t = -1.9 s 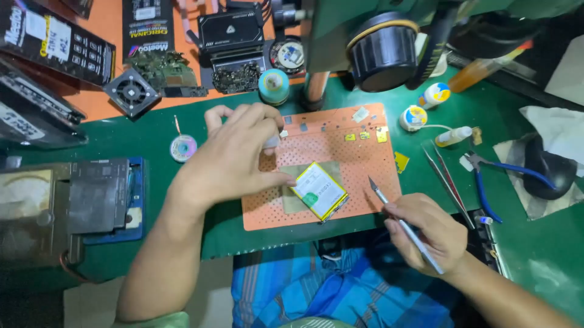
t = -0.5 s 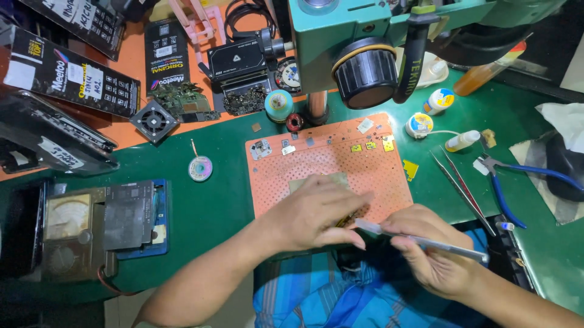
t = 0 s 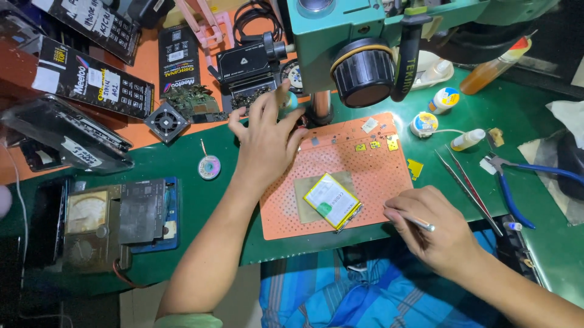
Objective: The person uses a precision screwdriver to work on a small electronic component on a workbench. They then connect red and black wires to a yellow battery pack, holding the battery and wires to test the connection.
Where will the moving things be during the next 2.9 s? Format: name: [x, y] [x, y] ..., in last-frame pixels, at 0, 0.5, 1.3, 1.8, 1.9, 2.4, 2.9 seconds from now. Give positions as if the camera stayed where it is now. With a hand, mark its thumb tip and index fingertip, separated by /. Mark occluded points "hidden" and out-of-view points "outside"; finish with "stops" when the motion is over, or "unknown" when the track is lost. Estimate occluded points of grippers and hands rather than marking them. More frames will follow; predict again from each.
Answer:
silver precision knife: [411, 219] [445, 190] [466, 196] [443, 209] [441, 211] [429, 226] [425, 216]
translucent blade cap: [385, 207] [382, 200] [363, 202] [366, 208] [368, 211] [373, 213] [364, 212]
left hand: [302, 129]/[303, 116] [258, 126]/[242, 97] [350, 201]/[359, 195] [356, 208]/[364, 201] [359, 211]/[367, 204] [362, 205]/[362, 171] [360, 216]/[339, 160]
right hand: [390, 215]/[389, 206] [422, 199]/[417, 182] [443, 200]/[438, 194] [418, 218]/[432, 204] [411, 220]/[423, 207] [398, 228]/[394, 216] [407, 224]/[402, 211]

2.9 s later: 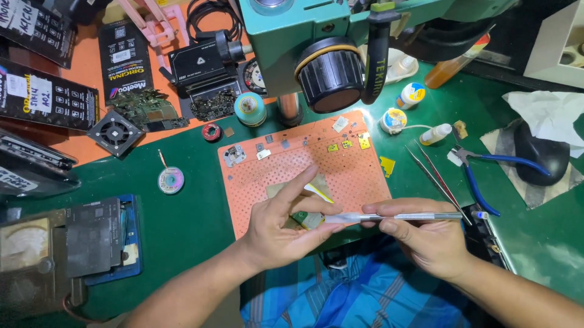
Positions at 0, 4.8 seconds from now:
yellow-edged phone battery: [312, 206] outside
left hand: [337, 224]/[311, 168] outside
right hand: [384, 226]/[378, 213] outside

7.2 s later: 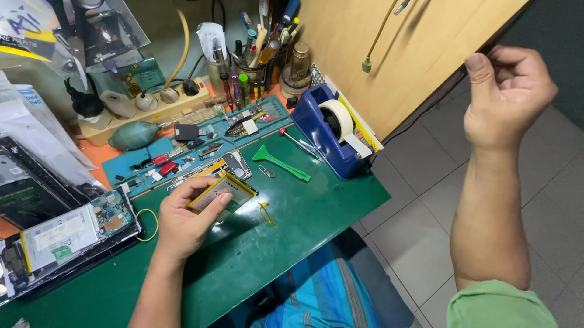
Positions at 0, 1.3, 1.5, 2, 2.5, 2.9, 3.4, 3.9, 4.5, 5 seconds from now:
yellow-edged phone battery: [224, 195] [221, 195] [222, 195] [221, 194] [220, 195] [223, 192] [222, 194] [213, 195] [208, 188] [209, 188]
red and black test leads: [461, 77] [434, 186] [432, 159] [488, 100] [516, 122] [467, 204] [438, 217] [320, 249] [266, 157] [266, 155]
black multi-plug cable with blue connector: [411, 136] [411, 136] [411, 136] [411, 136] [411, 136] [448, 159] hidden hidden hidden hidden
left hand: [226, 199]/[218, 184] [224, 196]/[215, 182] [223, 195]/[215, 181] [222, 195]/[213, 182] [223, 195]/[213, 181] [227, 192]/[217, 178] [226, 192]/[219, 178] [217, 192]/[212, 179] [213, 186]/[207, 174] [214, 185]/[209, 175]
right hand: [474, 50]/[490, 56] [413, 192]/[414, 180] [421, 159]/[422, 152] [480, 67]/[496, 64] [518, 113]/[530, 97] [484, 181]/[474, 179] [442, 211]/[437, 202] [287, 288]/[289, 294] [260, 170]/[256, 158] [258, 169]/[256, 156]

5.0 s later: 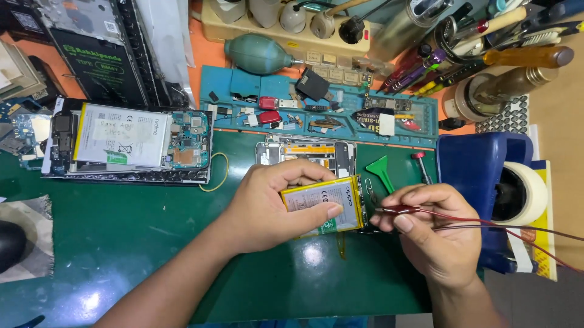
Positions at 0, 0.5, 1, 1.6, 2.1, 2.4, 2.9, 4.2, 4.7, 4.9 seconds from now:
yellow-edged phone battery: [324, 207] [322, 208] [323, 210] [324, 211] [324, 212] [325, 214] [327, 216] [307, 180] [317, 196] [319, 199]
red and black test leads: [429, 219] [427, 218] [427, 218] [428, 215] [428, 215] [426, 214] [426, 215] [443, 201] [444, 221] [443, 223]
left hand: [334, 209]/[332, 186] [333, 211]/[331, 187] [334, 213]/[332, 189] [335, 216]/[334, 190] [336, 217]/[336, 191] [337, 219]/[340, 195] [338, 220]/[343, 201] [322, 187]/[315, 156] [332, 202]/[329, 170] [335, 206]/[332, 173]
right hand: [401, 224]/[408, 203] [396, 222]/[406, 203] [395, 220]/[406, 202] [395, 216]/[406, 199] [395, 215]/[406, 198] [393, 216]/[402, 201] [391, 216]/[400, 205] [399, 219]/[397, 203] [382, 226]/[391, 213] [376, 227]/[385, 216]

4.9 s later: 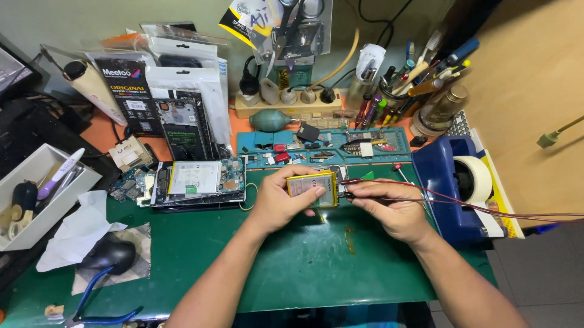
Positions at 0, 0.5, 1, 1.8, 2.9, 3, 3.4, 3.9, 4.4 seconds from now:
red and black test leads: [392, 190] [400, 192] [405, 195] [409, 193] [416, 206] [404, 198] [381, 182] [383, 189] [384, 188]
left hand: [322, 191]/[318, 173] [323, 192]/[319, 180] [323, 193]/[319, 180] [324, 195]/[320, 183] [321, 193]/[305, 165] [320, 195]/[305, 164] [319, 198]/[305, 166] stops
right hand: [353, 203]/[355, 193] [355, 203]/[351, 195] [355, 204]/[351, 195] [364, 212]/[362, 206] [376, 217]/[385, 220] [367, 210]/[367, 203] [336, 189]/[334, 181] [349, 190]/[344, 184] [348, 196]/[344, 182]

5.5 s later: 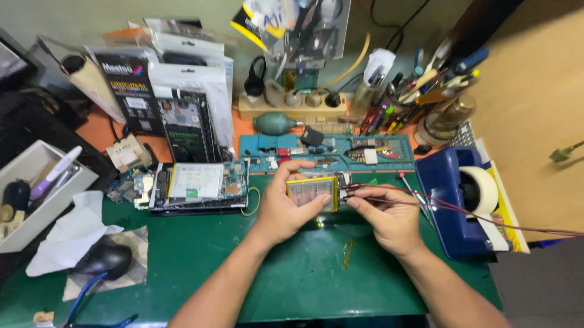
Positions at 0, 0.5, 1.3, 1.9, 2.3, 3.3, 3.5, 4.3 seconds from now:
red and black test leads: [392, 194] [400, 197] [404, 200] [404, 198] [387, 190] [388, 197] [388, 196] [408, 199]
left hand: [327, 200]/[311, 167] [329, 201]/[313, 171] [328, 203]/[313, 173] [329, 201]/[314, 171] [321, 194]/[304, 163] [328, 203]/[311, 169] [328, 202]/[312, 167] [335, 220]/[318, 166]
right hand: [350, 201]/[357, 193] [346, 200]/[352, 194] [347, 202]/[352, 196] [348, 202]/[352, 195] [350, 198]/[354, 189] [353, 201]/[360, 195] [353, 201]/[359, 195] [361, 194]/[354, 187]

